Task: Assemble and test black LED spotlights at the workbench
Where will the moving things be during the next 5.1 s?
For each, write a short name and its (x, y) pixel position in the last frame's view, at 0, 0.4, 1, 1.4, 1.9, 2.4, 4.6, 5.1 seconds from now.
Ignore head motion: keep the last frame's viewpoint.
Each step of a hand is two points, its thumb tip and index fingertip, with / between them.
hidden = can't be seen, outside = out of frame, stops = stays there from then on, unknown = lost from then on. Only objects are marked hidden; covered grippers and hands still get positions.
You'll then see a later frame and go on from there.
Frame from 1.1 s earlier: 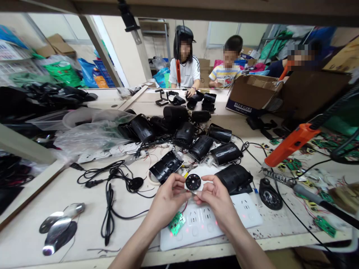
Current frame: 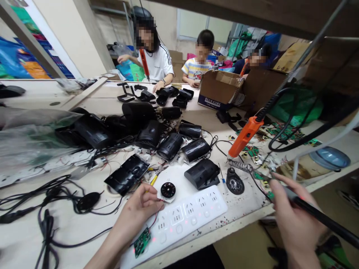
grey and black soldering iron: (306, 205) (213, 234) (200, 230) (198, 230) (191, 233) (189, 234) hidden hidden
open black spotlight housing: (127, 175) (127, 175) (127, 175) (127, 175) (127, 175) (127, 175) (127, 175) (132, 167)
left hand: (167, 200)/(157, 193) (164, 205)/(157, 195) (163, 206)/(157, 195) (163, 206)/(158, 194) (163, 206)/(158, 194) (162, 207)/(158, 195) (112, 201)/(119, 199) (137, 188)/(139, 185)
right hand: (275, 184)/(277, 178) (202, 224)/(208, 227) (183, 220)/(191, 223) (181, 220)/(189, 222) (178, 225)/(184, 226) (178, 225)/(181, 226) unknown

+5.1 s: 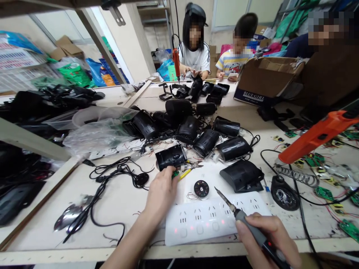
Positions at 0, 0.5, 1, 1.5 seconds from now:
small green circuit board with wires: (176, 174) (177, 182) (178, 190) hidden
left hand: (175, 176)/(176, 173) (170, 176)/(176, 175) (174, 178)/(178, 178) (186, 181)/(181, 177)

